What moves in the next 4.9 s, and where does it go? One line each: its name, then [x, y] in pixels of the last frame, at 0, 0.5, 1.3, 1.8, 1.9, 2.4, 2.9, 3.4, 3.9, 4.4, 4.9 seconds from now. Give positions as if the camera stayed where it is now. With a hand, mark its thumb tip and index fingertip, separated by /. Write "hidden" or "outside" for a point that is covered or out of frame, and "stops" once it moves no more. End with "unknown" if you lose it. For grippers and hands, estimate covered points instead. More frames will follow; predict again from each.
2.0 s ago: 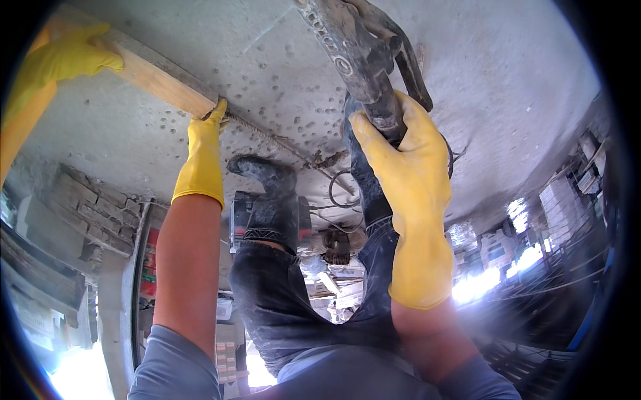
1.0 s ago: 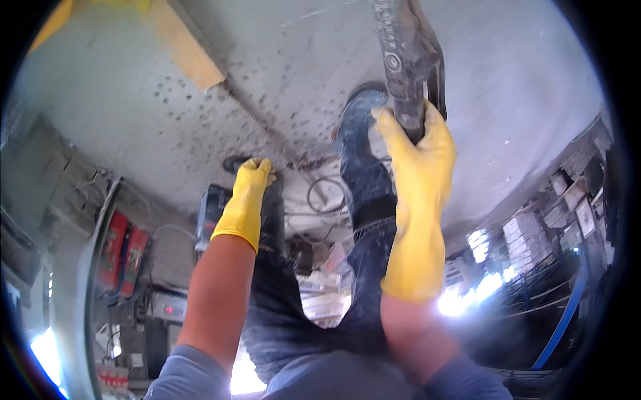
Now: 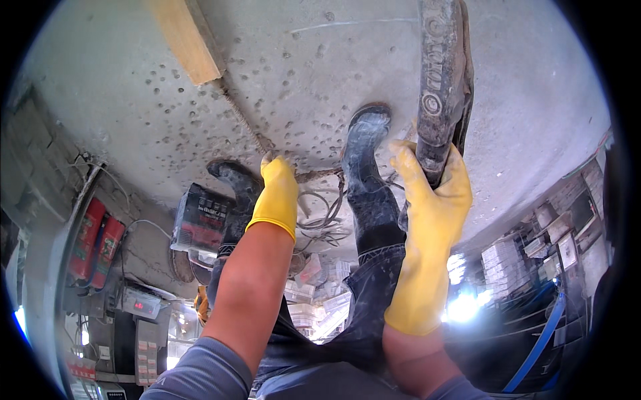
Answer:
welding electrode holder: [441, 102] [440, 97] [475, 114] [500, 75] [503, 73] [499, 83] stops
small metal piece: hidden hidden hidden hidden hidden [266, 133] [238, 126] [201, 90] stops
left hand: [281, 155]/[268, 150] [284, 143]/[278, 148] [290, 134]/[288, 141] [264, 160]/[272, 164] [258, 152]/[267, 154] [259, 139]/[271, 140] [230, 122]/[239, 128] [222, 81]/[209, 92] [219, 83]/[205, 92] [215, 88]/[207, 97] [214, 91]/[210, 94]
right hand: [400, 148]/[411, 139] [399, 143]/[409, 135] [450, 140]/[462, 129] [495, 85]/[489, 89] [497, 84]/[494, 89] [379, 99]/[385, 77] [242, 122]/[244, 122] [239, 89]/[244, 90] [229, 89]/[237, 92] [226, 83]/[235, 87] [237, 87]/[243, 94]

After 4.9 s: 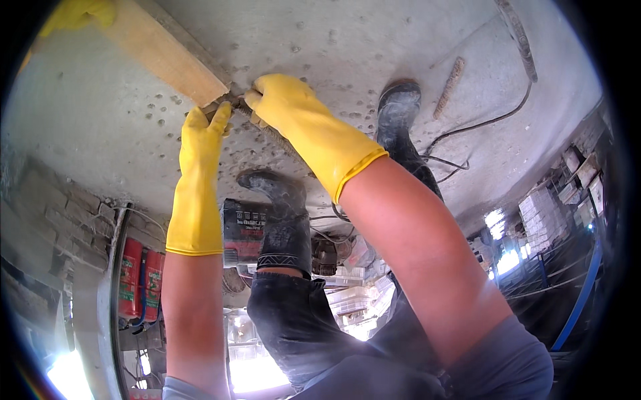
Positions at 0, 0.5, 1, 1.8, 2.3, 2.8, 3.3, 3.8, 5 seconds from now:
small metal piece: [211, 108] [213, 108] [216, 104] [221, 104] [226, 98] [226, 96] [222, 108] [222, 99] [221, 98]
left hand: [226, 104]/[221, 108] [226, 102]/[226, 102] [227, 103]/[226, 106] [234, 100]/[228, 106] [235, 96]/[228, 104] [234, 100]/[227, 104] [229, 109]/[221, 106] [232, 102]/[224, 97] [232, 99]/[221, 93]
right hand: [250, 94]/[257, 100] [241, 99]/[248, 105] [247, 85]/[256, 88] [246, 88]/[252, 93] [246, 89]/[255, 92] [252, 87]/[260, 84] [268, 94]/[275, 93] [252, 87]/[260, 81] [253, 91]/[258, 86]

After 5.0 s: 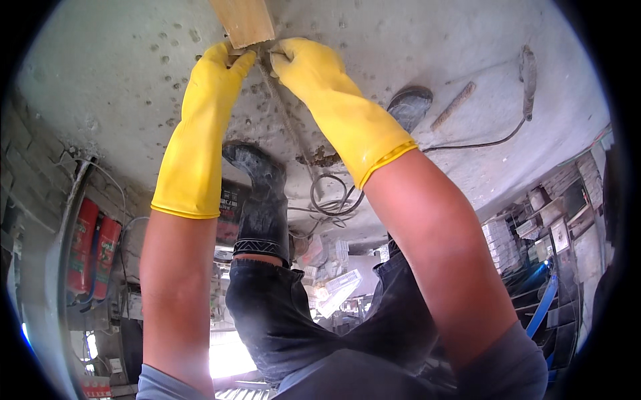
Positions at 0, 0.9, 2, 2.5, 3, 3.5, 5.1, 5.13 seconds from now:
welding electrode holder: [528, 82] [528, 82] [528, 82] [528, 82] [528, 82] [528, 82] [570, 139] [574, 146]
left hand: [251, 56]/[237, 49] [252, 56]/[244, 59] [251, 102]/[250, 88] [223, 258]/[219, 244] [211, 287]/[203, 270] [354, 316]/[346, 315] [433, 168]/[405, 156] [426, 170]/[398, 158]
right hand: [277, 54]/[279, 52] [278, 55]/[283, 54] [437, 160]/[439, 145] [464, 277]/[469, 267] [479, 297]/[482, 282] [556, 202]/[556, 185] [548, 178]/[549, 162] [551, 192]/[553, 172]

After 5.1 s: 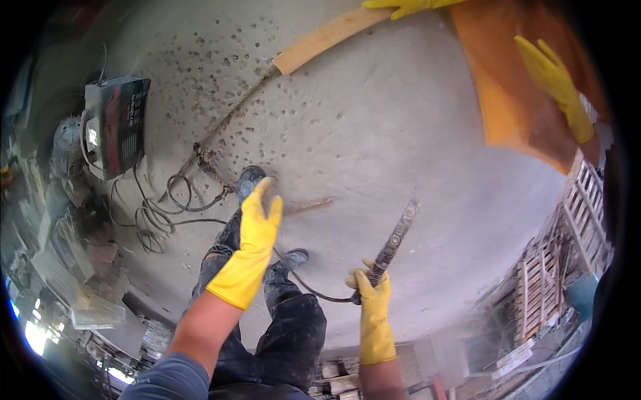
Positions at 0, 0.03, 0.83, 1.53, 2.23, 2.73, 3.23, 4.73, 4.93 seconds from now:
welding electrode holder: [391, 248] [393, 246] [316, 156] [335, 131] [329, 121] [344, 178] [356, 206] [305, 131] [305, 130]
left hand: [279, 201]/[267, 184] [274, 199]/[262, 182] [246, 78]/[248, 75] [264, 86]/[263, 70] [233, 92]/[227, 84] [185, 225]/[181, 210] [222, 225]/[215, 204] [281, 83]/[267, 59] [282, 82]/[268, 59]
right hand: [360, 270]/[365, 263] [360, 274]/[366, 265] [318, 189]/[327, 180] [314, 168]/[319, 163] [311, 163]/[313, 159] [316, 233]/[317, 227] [326, 264]/[329, 254] [308, 164]/[317, 152] [307, 162]/[316, 150]

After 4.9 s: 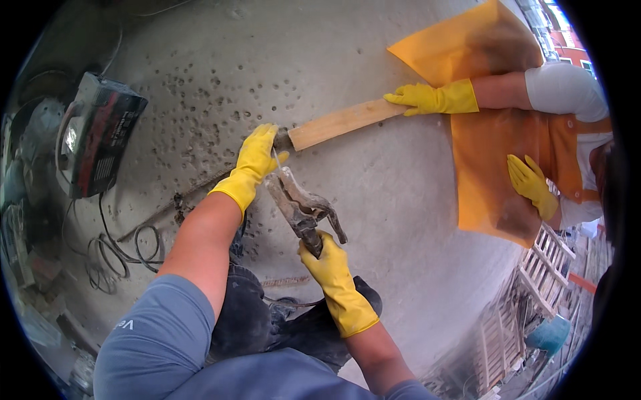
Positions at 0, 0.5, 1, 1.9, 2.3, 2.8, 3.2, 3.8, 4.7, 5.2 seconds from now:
welding electrode holder: [299, 210] [301, 207] [300, 208] [307, 202] [308, 199] [320, 199] [310, 199] [319, 201] [315, 205] [323, 208]
left hand: [282, 154]/[275, 126] [283, 153]/[277, 125] [282, 153]/[274, 127] [284, 152]/[279, 128] [286, 153]/[279, 127] [279, 154]/[267, 124] [284, 155]/[270, 125] [281, 155]/[267, 123] [279, 154]/[271, 127] [259, 161]/[250, 155]
right hand: [301, 244]/[309, 232] [301, 241]/[309, 230] [302, 242]/[311, 230] [307, 238]/[314, 229] [308, 237]/[313, 231] [312, 235]/[316, 230] [308, 234]/[315, 228] [311, 238]/[317, 230] [313, 238]/[318, 231] [315, 244]/[321, 234]

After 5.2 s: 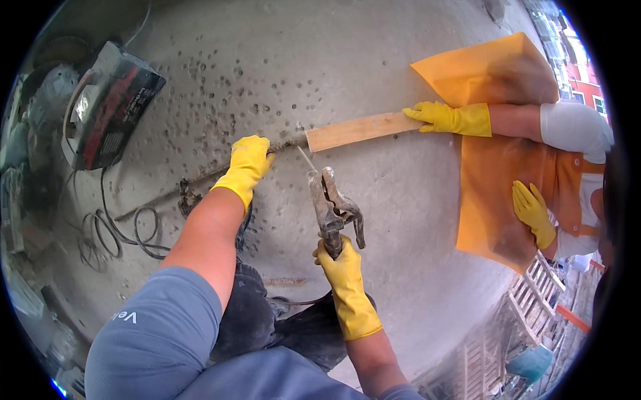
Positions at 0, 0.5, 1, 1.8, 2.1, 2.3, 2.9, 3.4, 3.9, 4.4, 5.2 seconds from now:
left hand: [271, 157]/[263, 149] [268, 154]/[263, 149] [267, 155]/[262, 150] [288, 147]/[290, 137] [285, 148]/[285, 140] [288, 149]/[286, 142] [257, 164]/[249, 153] [254, 161]/[251, 152] [268, 155]/[264, 145] [286, 146]/[285, 141] [251, 159]/[245, 154]

